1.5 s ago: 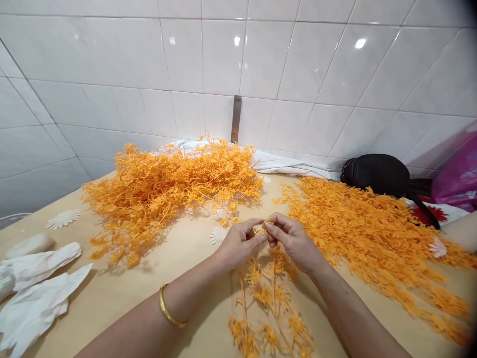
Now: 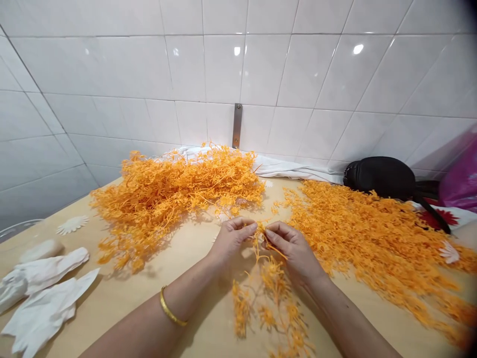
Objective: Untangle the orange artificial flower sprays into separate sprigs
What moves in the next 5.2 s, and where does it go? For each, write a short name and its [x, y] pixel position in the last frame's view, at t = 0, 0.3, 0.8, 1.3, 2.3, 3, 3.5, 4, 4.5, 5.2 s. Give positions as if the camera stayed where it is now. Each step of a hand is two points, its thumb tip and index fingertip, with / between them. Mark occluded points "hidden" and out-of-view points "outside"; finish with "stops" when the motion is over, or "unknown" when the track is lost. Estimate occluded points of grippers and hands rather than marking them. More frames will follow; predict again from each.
tangled orange artificial flower spray: [268, 293] [274, 294] [277, 294] [278, 302] [281, 306] [276, 303] [278, 299] [273, 308] [258, 292] [262, 303]
left hand: [258, 223]/[255, 227] [257, 228]/[251, 233] [258, 230]/[254, 235] [261, 231]/[260, 233] [259, 229]/[256, 237] [258, 227]/[254, 234] [268, 241]/[264, 242] [261, 234]/[259, 239] [248, 219]/[249, 228] [257, 250]/[243, 253]
right hand: [268, 229]/[269, 236] [273, 225]/[274, 231] [268, 228]/[266, 230] [259, 240]/[258, 240] [268, 223]/[270, 230] [268, 223]/[264, 227] [269, 230]/[267, 232] [307, 212]/[308, 209] [263, 237]/[269, 248] [267, 239]/[269, 250]

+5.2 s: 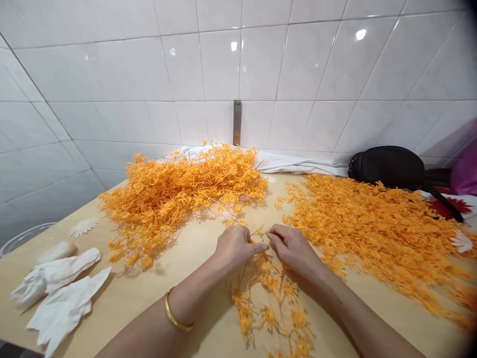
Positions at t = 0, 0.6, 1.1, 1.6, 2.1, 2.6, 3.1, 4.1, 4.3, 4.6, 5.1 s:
tangled orange artificial flower spray: [268, 296] [261, 285] [277, 290] [289, 292] [287, 292] [281, 291] [290, 286] [279, 264] [283, 263] [288, 280] [282, 263]
left hand: [262, 245]/[248, 249] [261, 229]/[256, 225] [267, 231]/[263, 232] [270, 238]/[263, 234] [271, 244]/[263, 240] [269, 243]/[262, 237] [266, 233]/[261, 231] [265, 231]/[264, 232] [269, 237]/[267, 235] [270, 236]/[268, 239] [256, 221]/[255, 225]
right hand: [272, 234]/[273, 245] [267, 233]/[264, 226] [272, 235]/[268, 241] [270, 228]/[268, 224] [268, 228]/[266, 221] [265, 234]/[272, 242] [301, 202]/[307, 213] [264, 231]/[262, 237] [265, 227]/[264, 234] [268, 230]/[266, 237] [321, 200]/[317, 203]

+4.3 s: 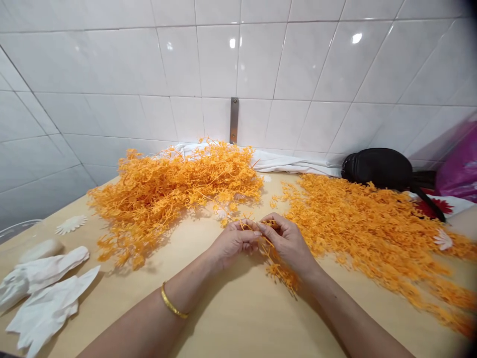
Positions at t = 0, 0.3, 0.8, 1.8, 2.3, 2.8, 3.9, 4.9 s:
tangled orange artificial flower spray: [276, 261] [281, 277] [275, 261] [280, 210] [281, 226] [279, 226] [258, 229] [267, 242]
left hand: [263, 235]/[261, 233] [264, 234]/[262, 237] [250, 219]/[249, 223] [267, 171]/[266, 178] [254, 174]/[261, 187] [256, 179]/[251, 184] [274, 182]/[263, 188] [284, 192]/[276, 197]
right hand: [259, 225]/[258, 232] [262, 228]/[260, 235] [315, 199]/[311, 201] [315, 176]/[315, 184] [314, 180]/[319, 187] [299, 188]/[305, 198] [319, 175]/[318, 176] [337, 178]/[334, 185]

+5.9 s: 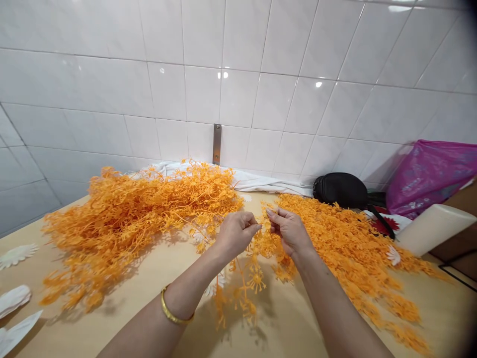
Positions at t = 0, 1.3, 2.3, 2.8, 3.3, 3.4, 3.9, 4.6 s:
tangled orange artificial flower spray: [244, 278] [249, 286] [256, 293] [260, 306] [256, 278] [260, 272] [256, 274] [257, 280]
left hand: [259, 225]/[253, 234] [254, 222]/[251, 230] [268, 233]/[267, 244] [276, 239]/[277, 252] [250, 215]/[248, 220] [248, 214]/[245, 218] [247, 217]/[242, 222] [250, 220]/[247, 221]
right hand: [265, 209]/[271, 220] [256, 226]/[255, 228] [285, 202]/[284, 210] [307, 202]/[308, 209] [291, 197]/[299, 207] [279, 201]/[286, 214] [271, 204]/[271, 209] [250, 224]/[245, 216]

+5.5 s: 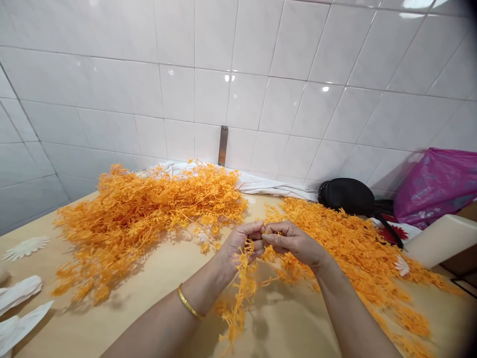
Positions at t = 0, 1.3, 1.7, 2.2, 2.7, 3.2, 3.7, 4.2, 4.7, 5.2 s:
tangled orange artificial flower spray: [242, 280] [248, 296] [242, 290] [245, 272] [233, 281] [234, 280] [246, 281] [260, 280] [265, 286] [262, 296]
left hand: [267, 225]/[264, 233] [285, 237]/[286, 244] [276, 231]/[278, 232] [259, 216]/[259, 216] [266, 227]/[268, 234] [270, 231]/[262, 242] [268, 227]/[257, 236] [260, 218]/[252, 226] [257, 213]/[255, 229] [264, 224]/[258, 231]
right hand: [265, 237]/[273, 250] [314, 211]/[316, 217] [308, 214]/[305, 222] [274, 223]/[271, 228] [267, 223]/[272, 229] [271, 215]/[274, 220] [305, 207]/[308, 211] [275, 212]/[277, 222] [258, 223]/[265, 235] [260, 218]/[268, 231]

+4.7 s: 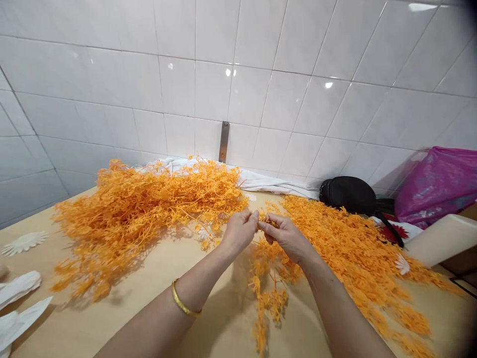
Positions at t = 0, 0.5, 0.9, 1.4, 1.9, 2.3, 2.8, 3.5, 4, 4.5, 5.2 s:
tangled orange artificial flower spray: [267, 283] [264, 293] [276, 301] [279, 301] [279, 307] [283, 308] [284, 304] [275, 291] [265, 280] [282, 248] [279, 249]
left hand: [259, 210]/[257, 227] [266, 221]/[260, 228] [264, 223]/[260, 231] [261, 222]/[259, 230] [266, 222]/[262, 230] [269, 231]/[265, 240] [270, 232]/[267, 238] [252, 216]/[253, 219] [238, 201]/[239, 202] [269, 209]/[269, 224] [262, 219]/[258, 224]
right hand: [260, 221]/[267, 233] [262, 216]/[269, 229] [265, 215]/[271, 228] [259, 215]/[265, 228] [267, 215]/[269, 225] [311, 213]/[315, 211] [269, 222]/[270, 229] [300, 212]/[301, 213] [249, 257]/[251, 264] [271, 222]/[270, 222] [267, 218]/[267, 223]

